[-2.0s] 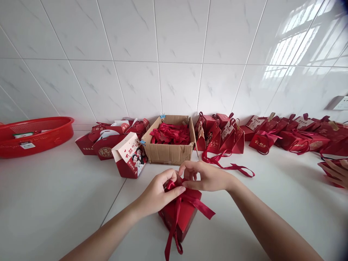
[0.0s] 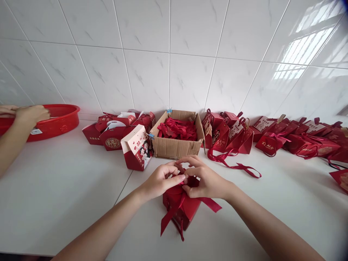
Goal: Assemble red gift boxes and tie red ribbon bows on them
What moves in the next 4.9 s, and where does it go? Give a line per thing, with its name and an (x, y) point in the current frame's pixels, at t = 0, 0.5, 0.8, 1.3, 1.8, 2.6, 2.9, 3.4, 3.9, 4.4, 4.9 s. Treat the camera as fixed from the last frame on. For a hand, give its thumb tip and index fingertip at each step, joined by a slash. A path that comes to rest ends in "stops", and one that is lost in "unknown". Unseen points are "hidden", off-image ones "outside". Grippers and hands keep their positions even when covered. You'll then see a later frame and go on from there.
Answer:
red gift box with ribbon bow: (182, 202) (182, 201) (182, 200) (182, 198) (183, 200) (180, 198) (180, 199) (252, 210) (290, 156) stops
left hand: (186, 176)/(175, 185) (185, 175)/(179, 183) (188, 180)/(183, 182) (187, 181)/(174, 184) (187, 183)/(170, 185) (176, 162)/(171, 182) (178, 163)/(172, 182) (192, 187)/(193, 175) (191, 183)/(191, 171) (172, 149)/(174, 142) (165, 168)/(174, 164)
right hand: (187, 188)/(188, 188) (187, 183)/(188, 175) (191, 180)/(199, 182) (192, 180)/(196, 179) (195, 178)/(199, 177) (180, 216)/(177, 183) (179, 219)/(175, 186) (260, 211)/(250, 187) (282, 175)/(291, 171) (250, 157)/(254, 152) (202, 126)/(203, 122)

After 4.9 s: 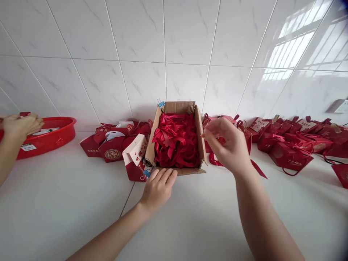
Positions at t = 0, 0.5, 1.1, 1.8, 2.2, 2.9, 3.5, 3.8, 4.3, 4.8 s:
bunch of red ribbons: (176, 140) (177, 136) (177, 141) (177, 135) (176, 144) (175, 143) (174, 143) (178, 132) (176, 142) (171, 138)
left hand: (169, 178)/(178, 173) (174, 185)/(185, 175) (174, 185)/(184, 175) (177, 188)/(183, 176) (177, 192)/(183, 177) stops
right hand: (206, 135)/(206, 132) (173, 161)/(165, 165) (191, 147)/(179, 136) (179, 164)/(173, 164) (169, 142)/(163, 130) unknown

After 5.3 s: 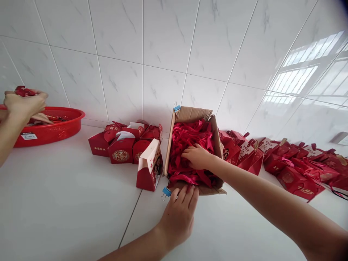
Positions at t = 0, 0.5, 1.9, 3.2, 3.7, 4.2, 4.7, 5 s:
open cardboard box with blue clips: (194, 151) (193, 151) (220, 150) stops
bunch of red ribbons: (191, 147) (191, 148) (212, 145) stops
red satin ribbon: hidden hidden (238, 154) (254, 201) (264, 202) (261, 206) (259, 200) (250, 185)
dark red strap handle: hidden hidden (234, 143) (261, 186) (262, 189) (257, 195) (249, 189) (245, 170)
left hand: (192, 208)/(197, 190) (193, 209)/(198, 190) (200, 155)/(202, 147) (253, 178)/(244, 187) (256, 180)/(254, 180) (241, 181)/(255, 192) (235, 164)/(242, 167) (222, 177)/(231, 174)
right hand: (189, 163)/(183, 159) (185, 165)/(185, 164) (236, 136)/(237, 136) (256, 193)/(269, 187) (265, 187)/(274, 185) (273, 192)/(272, 199) (263, 178)/(266, 183) (267, 148)/(270, 146)

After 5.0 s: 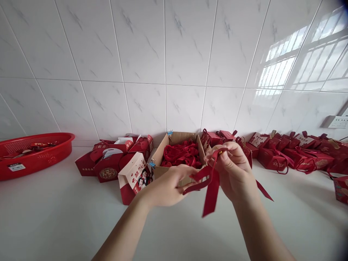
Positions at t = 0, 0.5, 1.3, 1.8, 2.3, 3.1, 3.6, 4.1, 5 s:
bride-and-groom gift box with pink flap: (134, 178) (134, 178) (134, 178) (134, 178) (136, 181) (176, 182) (193, 178) (182, 182) (187, 188)
red satin ribbon: (209, 192) (190, 164) (170, 154) (164, 183) (171, 230) stops
dark red strap handle: (203, 178) (233, 142) (240, 198) (247, 202) (234, 199) (201, 176) (209, 170) (202, 172) (202, 177)
left hand: (194, 185)/(204, 181) (179, 167)/(177, 179) (162, 146)/(164, 152) (166, 178)/(172, 155) (138, 176)/(131, 170) (167, 152)/(152, 130) (179, 155)/(176, 155) (177, 156)/(174, 160) (187, 172)/(193, 172)
right hand: (221, 153)/(225, 150) (237, 140)/(243, 139) (245, 185)/(244, 189) (256, 187)/(254, 186) (241, 186)/(241, 189) (202, 173)/(203, 172) (217, 162)/(221, 160) (201, 167)/(198, 167) (208, 170)/(218, 159)

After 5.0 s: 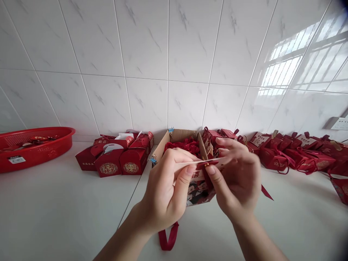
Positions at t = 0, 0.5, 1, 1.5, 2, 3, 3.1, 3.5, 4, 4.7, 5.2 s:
bride-and-groom gift box with pink flap: (195, 181) (190, 193) (168, 167) (175, 172) (200, 185) (201, 190) (200, 190) (200, 192) (201, 191) (195, 182) (192, 184)
dark red strap handle: (207, 173) (203, 188) (173, 157) (185, 151) (226, 183) (229, 197) (229, 197) (228, 198) (240, 212) (235, 228) (241, 226)
left hand: (191, 167)/(198, 167) (205, 175)/(181, 171) (166, 142)/(150, 151) (176, 146)/(160, 148) (204, 192)/(209, 186) (205, 196)/(200, 199) (204, 197)/(199, 200) (206, 197)/(201, 201) (210, 199)/(208, 201) (209, 216)/(209, 231) (207, 211)/(208, 231)
right hand: (213, 166)/(224, 154) (201, 167)/(208, 172) (175, 177)/(181, 169) (204, 158)/(206, 154) (224, 166)/(226, 156) (224, 189)/(218, 182) (226, 189)/(219, 183) (224, 187)/(217, 187) (246, 207)/(232, 204) (259, 249)/(247, 256) (219, 221)/(213, 204)

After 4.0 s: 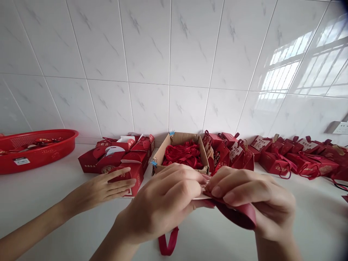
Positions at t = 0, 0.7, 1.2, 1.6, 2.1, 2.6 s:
bride-and-groom gift box with pink flap: (200, 193) (195, 185) (193, 186) (194, 187) (195, 189) (187, 200)
dark red strap handle: (237, 214) (231, 229) (238, 228) (238, 222) (231, 204) (214, 172)
left hand: (209, 202)/(207, 203) (207, 218)/(207, 231) (206, 213)/(206, 232) (205, 209)/(208, 222) (201, 192)/(199, 205) (202, 175)/(189, 164)
right hand: (243, 209)/(228, 205) (253, 248)/(242, 256) (217, 223)/(212, 206) (219, 214)/(213, 214) (205, 210)/(206, 202) (206, 184)/(199, 170)

